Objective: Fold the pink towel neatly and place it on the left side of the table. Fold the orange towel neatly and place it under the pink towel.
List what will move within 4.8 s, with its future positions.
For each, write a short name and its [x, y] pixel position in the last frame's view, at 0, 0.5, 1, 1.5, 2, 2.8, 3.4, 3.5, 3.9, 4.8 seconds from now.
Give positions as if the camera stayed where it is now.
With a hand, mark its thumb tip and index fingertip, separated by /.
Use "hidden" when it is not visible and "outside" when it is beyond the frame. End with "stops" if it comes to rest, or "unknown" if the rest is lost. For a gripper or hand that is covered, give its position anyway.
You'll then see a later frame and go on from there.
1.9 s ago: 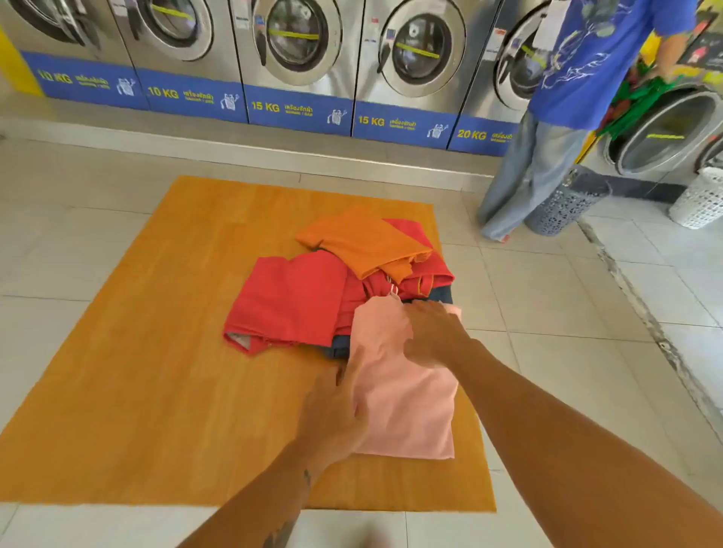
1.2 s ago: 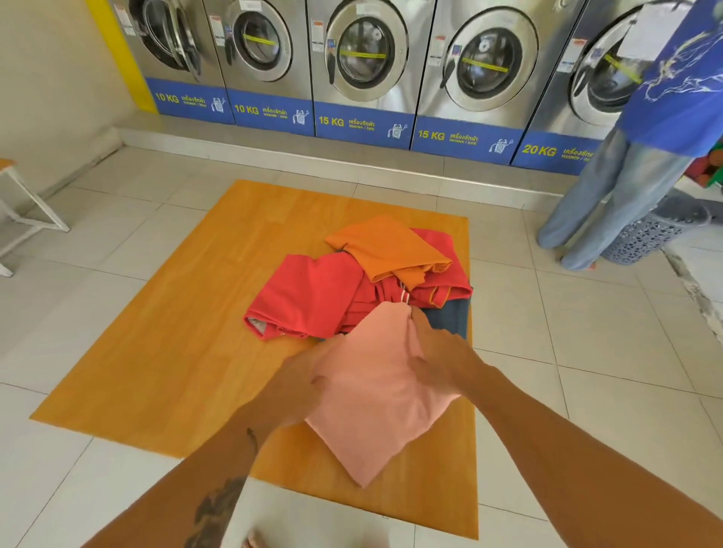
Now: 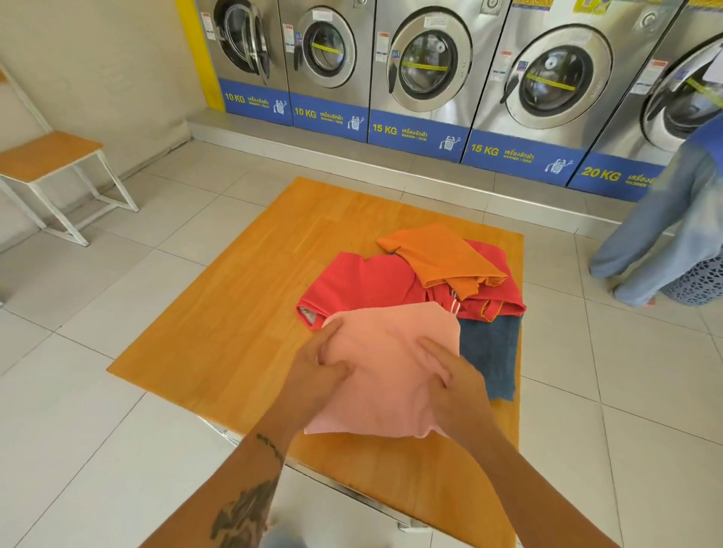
pink folded cloth: [384, 367] [318, 236] [316, 203] stops
orange folded cloth: [441, 258] [441, 258] [441, 258] [441, 258] [441, 258] [443, 271] [441, 266] [439, 266] [431, 247] [270, 234]
left hand: [346, 358]/[343, 312] [290, 221]/[291, 192] [298, 188]/[302, 169] [303, 194]/[307, 183] [327, 210]/[338, 198] [423, 236]/[444, 224] [416, 236]/[437, 219] [413, 238]/[434, 222] [402, 217]/[426, 202] [232, 219]/[245, 198]
right hand: [436, 379]/[415, 336] [358, 249]/[346, 217] [345, 205]/[341, 188] [349, 211]/[355, 200] [380, 244]/[383, 226] [478, 269]/[489, 255] [476, 271]/[493, 252] [473, 271]/[493, 252] [477, 255]/[483, 233] [329, 223]/[327, 210]

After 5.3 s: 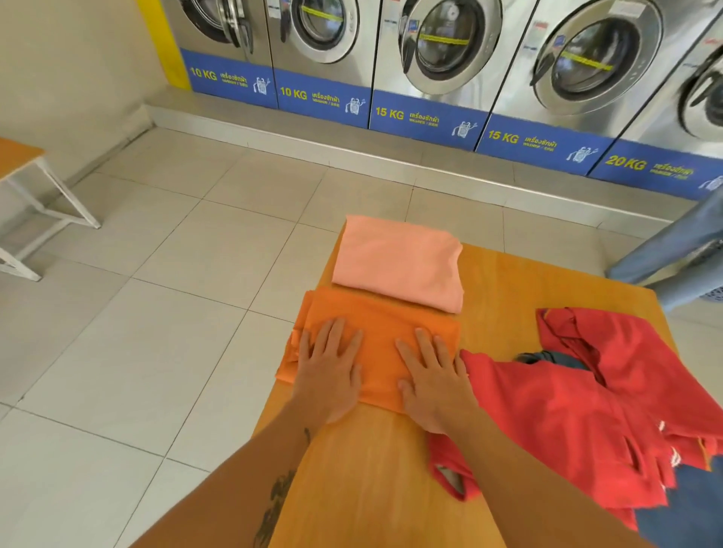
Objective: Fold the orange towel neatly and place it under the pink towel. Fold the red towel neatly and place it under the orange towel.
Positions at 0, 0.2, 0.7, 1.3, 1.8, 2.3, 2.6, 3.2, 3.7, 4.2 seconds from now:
red cloth with white drawstring: [548, 429] [548, 429] [527, 436] [572, 467] [517, 475] [333, 529] [324, 513] [355, 483] [370, 441] [370, 441]
left hand: [361, 364]/[358, 332] [369, 350]/[369, 320] [487, 408]/[500, 371] [533, 407]/[558, 366] [486, 424]/[504, 373] [278, 468]/[292, 421] [267, 479]/[275, 430] [296, 435]/[303, 394] [591, 435]/[615, 417] [654, 448]/[655, 403]
right hand: [401, 381]/[402, 338] [415, 374]/[415, 333] [572, 421]/[565, 379] [651, 493]/[640, 424] [616, 488]/[591, 431] [427, 489]/[394, 466] outside/[347, 497] [412, 521]/[408, 450] [700, 505]/[704, 451] outside

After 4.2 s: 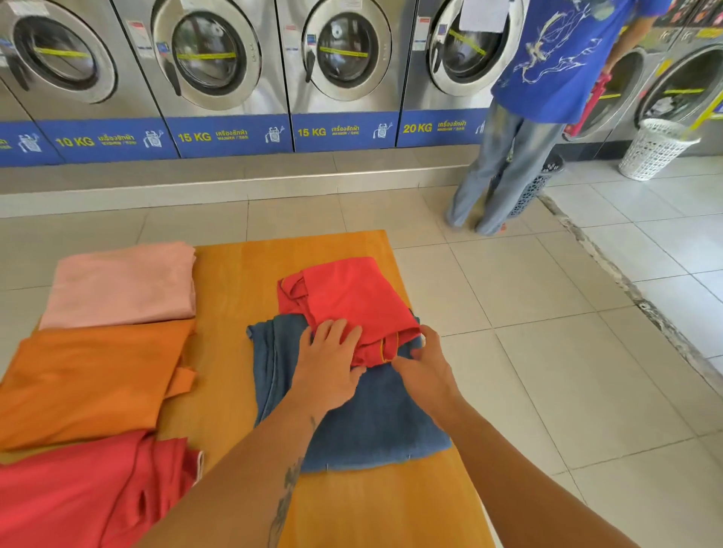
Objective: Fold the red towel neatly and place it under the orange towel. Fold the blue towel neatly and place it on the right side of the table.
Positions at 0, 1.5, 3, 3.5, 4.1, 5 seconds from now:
red cloth with orange trim: [350, 303] [384, 416] outside outside outside outside
folded blue denim: [361, 407] [361, 407] [361, 407] [361, 407] [361, 407] [333, 329]
left hand: [358, 364]/[356, 326] [339, 347]/[353, 330] outside outside [206, 455]/[215, 404] [286, 331]/[273, 297]
right hand: [396, 359]/[412, 326] [445, 443]/[427, 398] outside outside/[108, 534] [378, 431]/[385, 387] [367, 321]/[367, 286]

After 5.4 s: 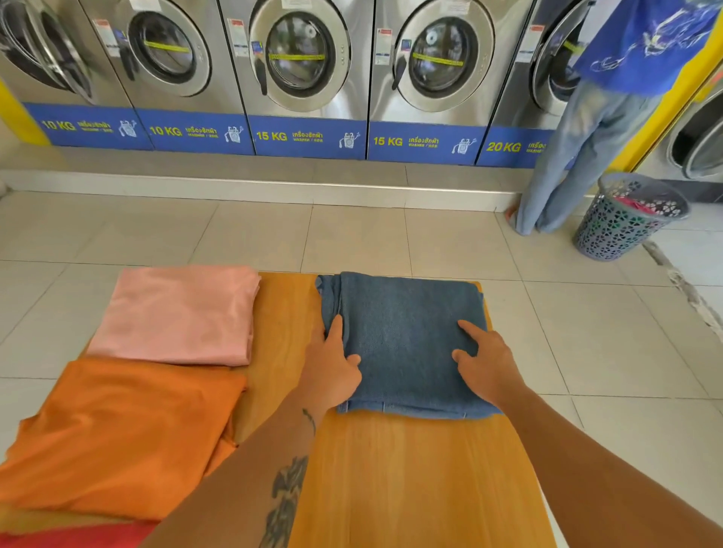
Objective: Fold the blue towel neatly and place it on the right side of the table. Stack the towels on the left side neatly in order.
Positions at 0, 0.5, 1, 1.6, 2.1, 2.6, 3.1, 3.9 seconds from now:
orange folded cloth: [124, 435] [124, 435] [124, 435] [124, 435] [147, 431] [148, 379] [213, 312] [225, 284]
left hand: [355, 352]/[333, 313] [308, 429]/[308, 386] outside/[165, 521] [4, 450]/[23, 407] [59, 432]/[65, 386] [41, 379]/[37, 333] [119, 315]/[122, 291] outside
right hand: [457, 349]/[463, 321] [473, 432]/[476, 385] [348, 537]/[346, 466] [174, 463]/[225, 406] [158, 433]/[203, 384] [169, 374]/[159, 324] [228, 311]/[242, 284] [156, 492]/[170, 440]

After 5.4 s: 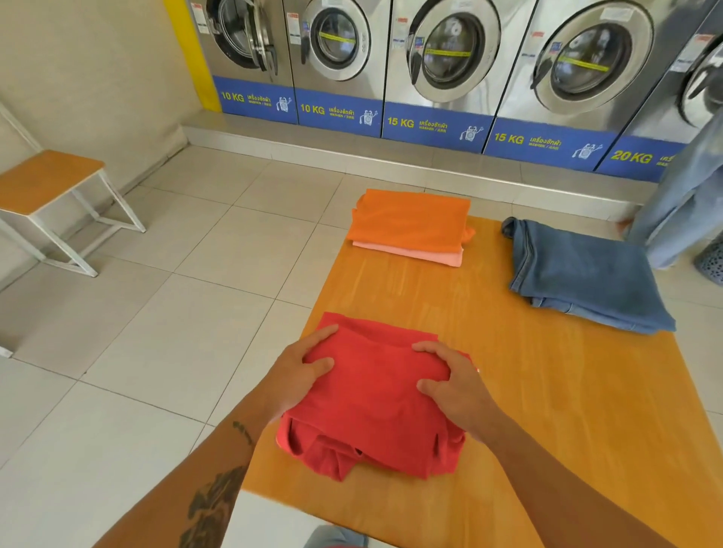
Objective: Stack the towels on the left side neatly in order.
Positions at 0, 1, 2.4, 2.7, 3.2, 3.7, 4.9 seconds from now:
red cloth with white drawstring: [378, 329] [378, 329] [379, 381] [397, 372] [399, 355] [400, 287] [411, 208]
red cloth with orange trim: [373, 401] [409, 240] [406, 219] stops
left hand: [331, 355]/[340, 322] [365, 211]/[375, 190] [336, 345]/[339, 311] [351, 331]/[350, 292] [357, 341]/[353, 309] [364, 272]/[374, 236] [395, 194]/[400, 191]
right hand: [418, 382]/[411, 345] [446, 212]/[437, 195] [423, 343]/[428, 331] [444, 351]/[449, 321] [448, 335]/[475, 318] [450, 293]/[480, 246] [430, 197]/[435, 192]

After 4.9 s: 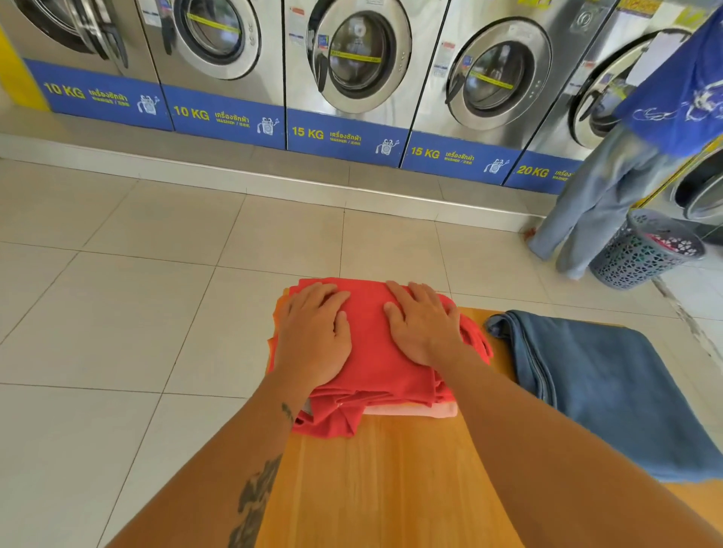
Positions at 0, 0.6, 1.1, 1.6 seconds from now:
left hand: [340, 310]/[345, 294] [339, 304]/[348, 285] [337, 340]/[335, 305] [343, 310]/[341, 284]
right hand: [393, 302]/[394, 282] [405, 355]/[425, 320] [385, 295]/[385, 288] [403, 304]/[419, 286]

